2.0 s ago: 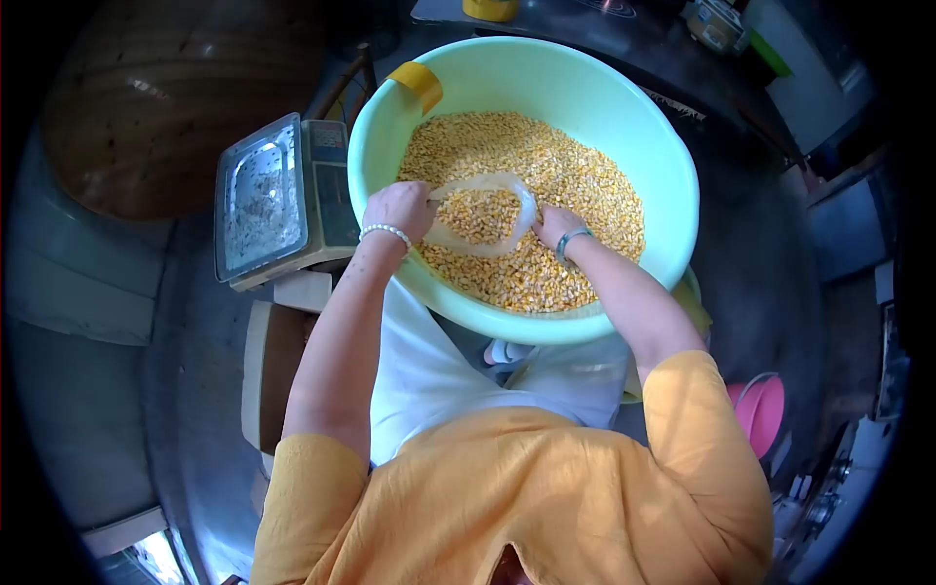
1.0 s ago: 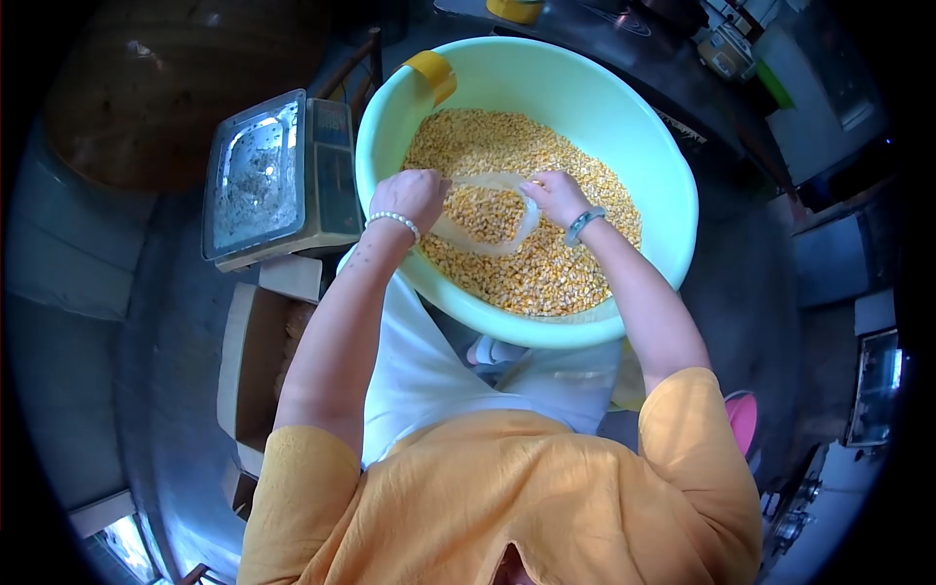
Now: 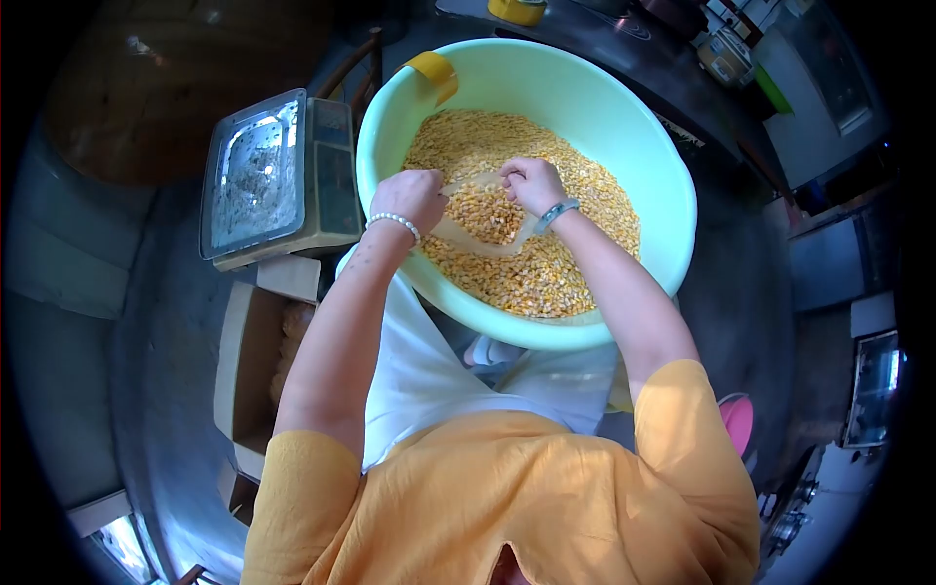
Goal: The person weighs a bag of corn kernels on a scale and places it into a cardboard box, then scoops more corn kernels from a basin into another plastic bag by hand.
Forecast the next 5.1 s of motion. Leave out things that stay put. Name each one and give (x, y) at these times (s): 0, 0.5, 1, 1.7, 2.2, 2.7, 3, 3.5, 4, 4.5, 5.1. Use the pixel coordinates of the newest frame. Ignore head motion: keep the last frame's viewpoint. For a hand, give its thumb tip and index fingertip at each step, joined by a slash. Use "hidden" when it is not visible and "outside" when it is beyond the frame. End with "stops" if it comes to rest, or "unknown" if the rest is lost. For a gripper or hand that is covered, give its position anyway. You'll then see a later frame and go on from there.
clear plastic bag of corn kernels: (483, 214) (482, 215) (485, 202) (375, 115) (257, 167) (254, 174) (260, 168) (251, 166) (249, 174) stops
left hand: (437, 196)/(431, 195) (447, 208)/(431, 200) (437, 178)/(435, 178) (292, 96)/(296, 104) (200, 180)/(208, 184) (205, 194)/(202, 193) (226, 169)/(234, 163) (231, 182)/(229, 187) (383, 204)/(377, 199) (475, 248)/(475, 243) (482, 239)/(471, 237)
right hand: (511, 176)/(500, 176) (516, 204)/(531, 191) (530, 171)/(535, 184) (404, 48)/(408, 64) (253, 108)/(265, 111) (244, 106)/(244, 102) (265, 170)/(259, 170) (285, 162)/(272, 168) (437, 201)/(423, 196) (516, 248)/(511, 246) (513, 251)/(507, 248)

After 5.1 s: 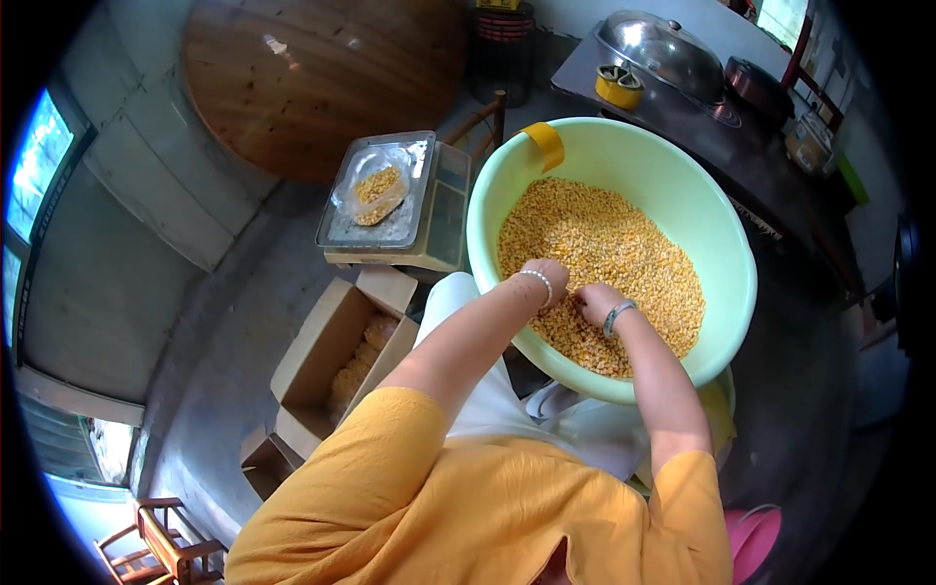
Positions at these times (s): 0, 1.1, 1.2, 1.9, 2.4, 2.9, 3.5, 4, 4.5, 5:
left hand: (560, 291)/(551, 288) (558, 293)/(553, 289) (560, 298)/(554, 291) (559, 304)/(551, 296) (570, 305)/(556, 297) (591, 276)/(567, 292) (569, 256)/(576, 265) (573, 263)/(581, 270) (435, 171)/(434, 179) (350, 153)/(364, 154)

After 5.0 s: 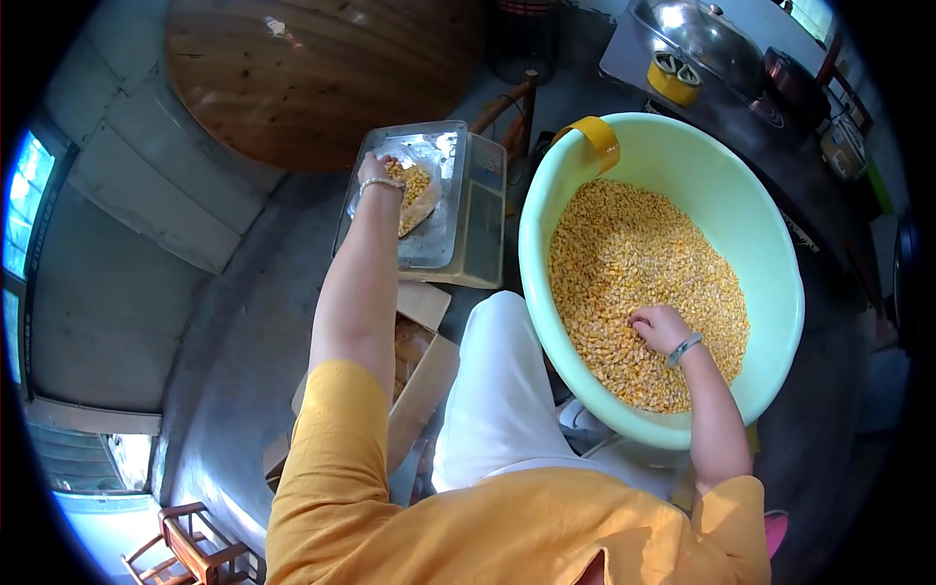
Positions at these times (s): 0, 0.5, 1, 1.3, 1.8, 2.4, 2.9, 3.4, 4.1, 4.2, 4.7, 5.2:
left hand: (368, 153)/(385, 154) (472, 133)/(483, 138) (600, 329)/(597, 320) (606, 333)/(600, 325) (626, 336)/(608, 321) (613, 347)/(602, 329) (614, 356)/(601, 341) (613, 339)/(604, 330) (602, 248)/(604, 262) (582, 242)/(582, 254) (371, 164)/(385, 163) (350, 143)/(380, 153)

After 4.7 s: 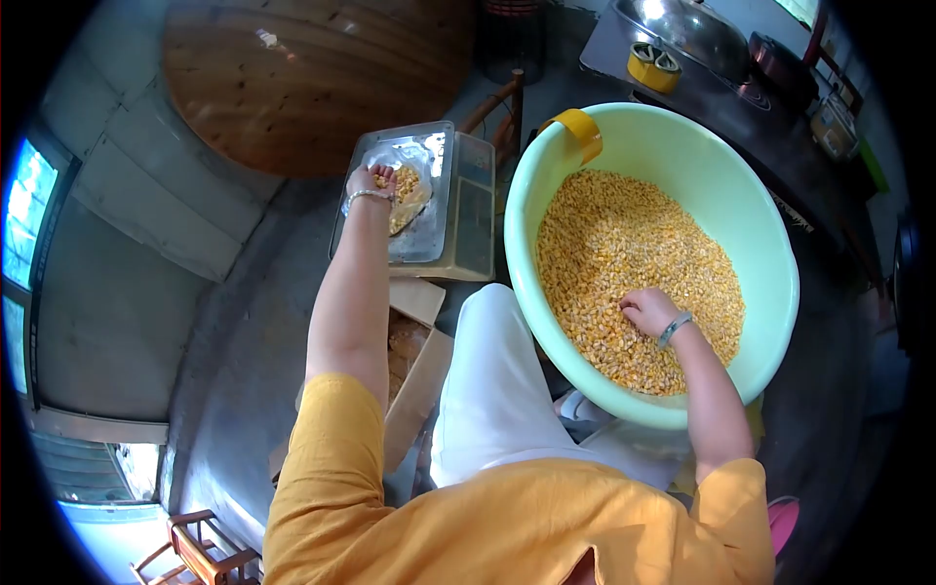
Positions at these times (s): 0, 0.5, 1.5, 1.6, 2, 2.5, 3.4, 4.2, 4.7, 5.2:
left hand: (362, 166)/(376, 164) (342, 147)/(371, 155) (564, 321)/(570, 322) (563, 320)/(570, 320) (564, 320)/(568, 319) (561, 320)/(568, 320) (539, 321)/(544, 315) (359, 183)/(368, 181) (386, 160)/(395, 136) (373, 134)/(379, 128)

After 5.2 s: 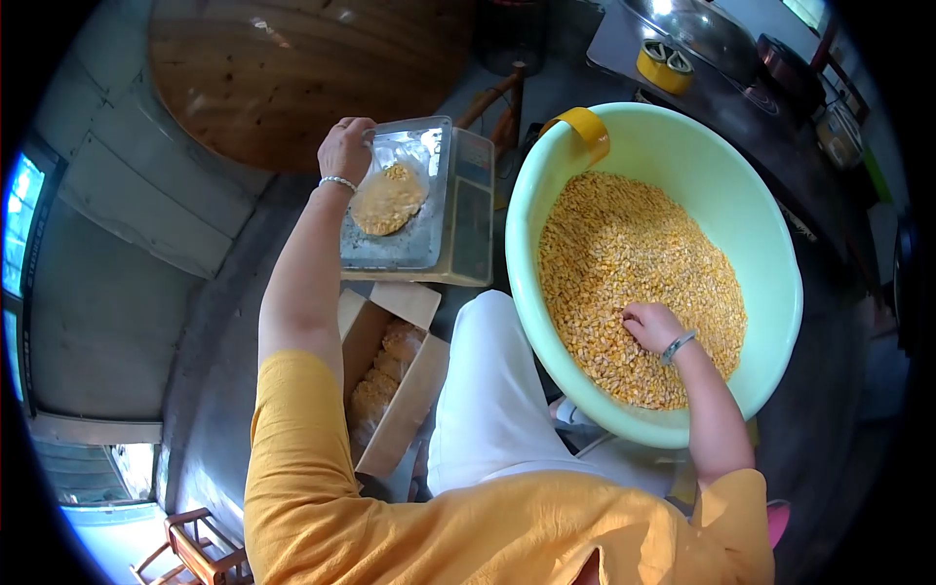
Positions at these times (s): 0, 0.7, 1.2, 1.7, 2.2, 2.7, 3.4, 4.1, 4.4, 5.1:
clear plastic bag of corn kernels: (388, 196) (389, 191) (386, 182) (392, 169) (560, 165) (659, 324) (632, 299) (635, 314) (635, 319) (630, 326)
left hand: (365, 132)/(371, 126) (375, 137)/(376, 136) (361, 134)/(360, 125) (361, 98)/(359, 95) (612, 39)/(610, 45) (691, 274)/(688, 259) (624, 257)/(626, 240) (623, 262)/(630, 252) (651, 287)/(647, 285) (676, 285)/(686, 264)
right hand: (627, 321)/(626, 319) (627, 321)/(626, 320) (627, 324)/(626, 321) (627, 326)/(626, 321) (676, 274)/(674, 266) (673, 287)/(670, 259) (650, 267)/(643, 275) (669, 278)/(657, 278) (668, 267)/(657, 272) (653, 284)/(632, 292)

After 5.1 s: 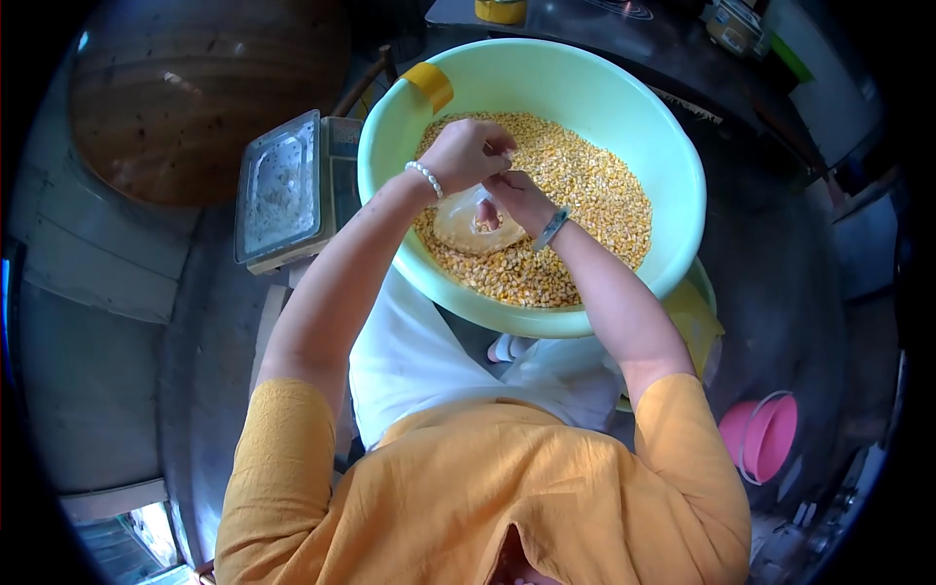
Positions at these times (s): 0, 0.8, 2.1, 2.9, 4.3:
left hand: (500, 166)/(509, 146) (479, 196)/(480, 196) (454, 183)/(454, 181) (484, 180)/(492, 177) (477, 175)/(483, 169)
right hand: (482, 175)/(471, 191) (482, 174)/(472, 190) (491, 197)/(488, 196) (486, 202)/(485, 206) (566, 149)/(554, 151)

